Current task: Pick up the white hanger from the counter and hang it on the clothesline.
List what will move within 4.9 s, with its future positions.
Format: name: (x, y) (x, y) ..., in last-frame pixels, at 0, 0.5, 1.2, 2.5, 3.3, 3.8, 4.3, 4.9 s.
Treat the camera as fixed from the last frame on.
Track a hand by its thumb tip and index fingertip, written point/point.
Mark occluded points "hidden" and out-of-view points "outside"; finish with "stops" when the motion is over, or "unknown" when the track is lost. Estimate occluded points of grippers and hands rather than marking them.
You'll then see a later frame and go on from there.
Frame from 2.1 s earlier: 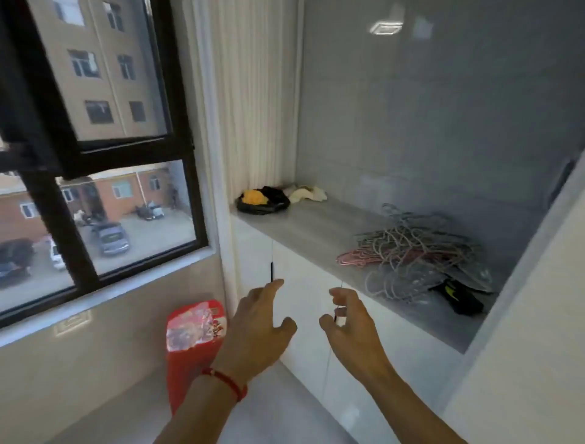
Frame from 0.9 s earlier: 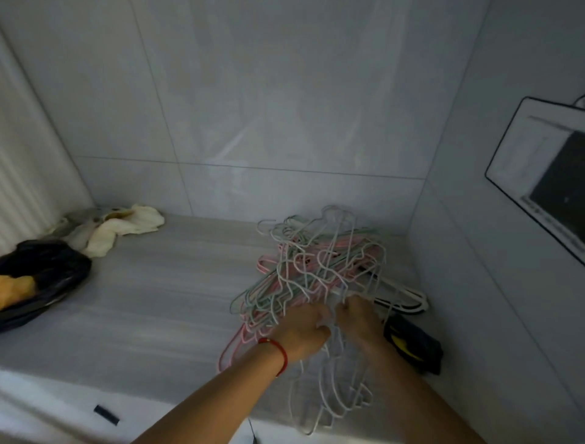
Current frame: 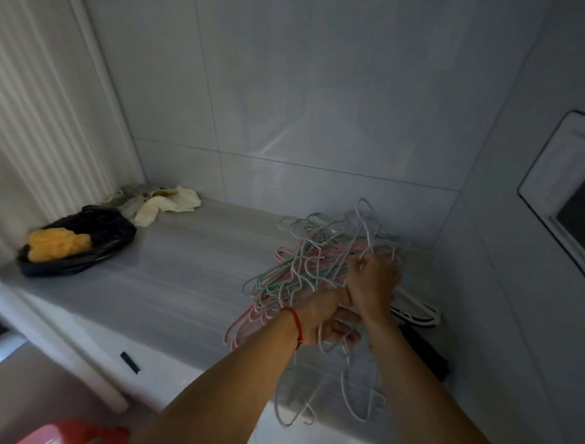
white wire hanger: (352, 284) (241, 309) hidden hidden hidden hidden hidden hidden
left hand: (353, 306)/(357, 310) (230, 315)/(259, 323) unknown
right hand: (354, 256)/(355, 268) (223, 279)/(241, 266) unknown

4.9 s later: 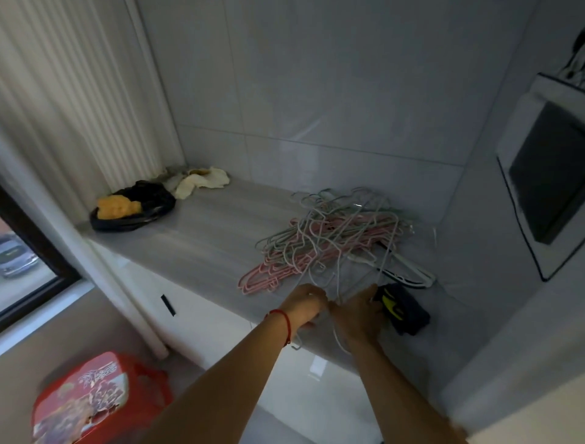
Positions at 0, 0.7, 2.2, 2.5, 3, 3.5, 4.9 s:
white wire hanger: (329, 298) (264, 270) hidden hidden hidden hidden hidden
left hand: (324, 303)/(330, 298) (269, 282)/(278, 298) unknown
right hand: (328, 302)/(376, 289) (253, 295)/(256, 276) unknown

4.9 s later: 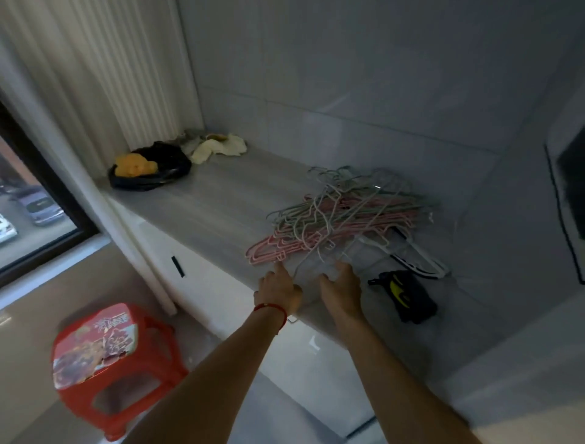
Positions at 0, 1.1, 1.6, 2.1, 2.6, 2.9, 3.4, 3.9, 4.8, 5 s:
white wire hanger: (318, 270) (252, 243) (96, 430) hidden hidden hidden hidden hidden hidden hidden
left hand: (295, 289)/(283, 267) (226, 278)/(242, 265) outside unknown
right hand: (318, 277)/(328, 268) (225, 273)/(283, 230) outside/(117, 371) unknown

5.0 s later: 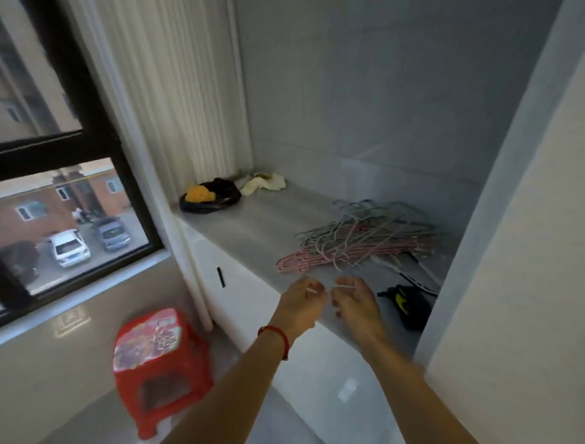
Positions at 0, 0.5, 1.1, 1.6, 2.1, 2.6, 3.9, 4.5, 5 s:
white wire hanger: hidden (365, 234) (374, 211) (291, 213) (171, 328) outside hidden hidden hidden
left hand: (322, 295)/(325, 291) (342, 266)/(346, 269) (357, 241)/(353, 246) (307, 225)/(316, 227) (162, 347)/(190, 358) outside unknown
right hand: (335, 293)/(336, 279) (346, 260)/(358, 251) (371, 242)/(373, 237) (305, 248)/(306, 240) (167, 337)/(180, 319) outside unknown

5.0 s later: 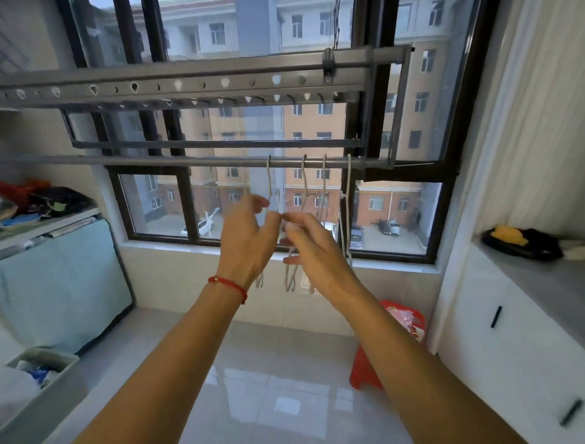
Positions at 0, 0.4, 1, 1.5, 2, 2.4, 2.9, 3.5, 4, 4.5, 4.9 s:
white wire hanger: hidden hidden hidden outside outside outside (476, 311) (272, 364) (204, 268) (226, 208) (236, 222)
left hand: (277, 206)/(269, 201) (470, 242)/(477, 240) outside outside outside outside (484, 322)/(491, 331) (266, 367)/(275, 377) (191, 277)/(204, 283) (214, 205)/(228, 221) (226, 225)/(238, 237)
right hand: (290, 221)/(282, 212) (475, 253)/(457, 248) outside outside outside outside (478, 316)/(473, 322) (269, 360)/(271, 366) (198, 268)/(202, 261) (215, 206)/(211, 201) (224, 221)/(224, 215)

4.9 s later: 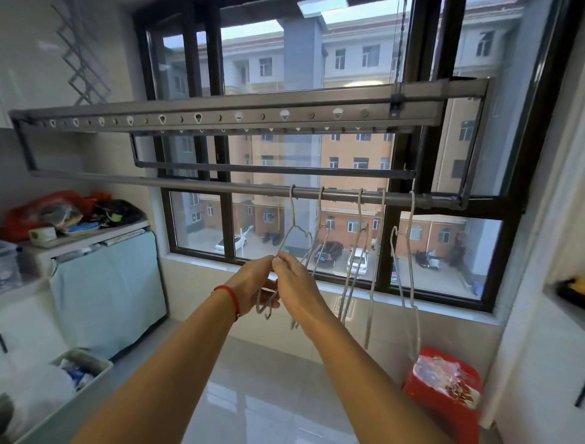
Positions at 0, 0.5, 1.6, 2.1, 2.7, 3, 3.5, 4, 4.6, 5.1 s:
white wire hanger: hidden hidden outside outside outside outside (450, 426) (247, 384) (221, 249) (257, 251)
left hand: (277, 260)/(288, 272) (414, 248)/(420, 239) outside outside outside outside (443, 420)/outside (237, 389)/(253, 410) (196, 241)/(213, 249) (242, 242)/(249, 258)
right hand: (277, 256)/(275, 249) (415, 253)/(402, 244) outside outside outside outside (429, 418)/(431, 434) (238, 379)/(245, 389) (207, 242)/(233, 228) (236, 237)/(249, 228)

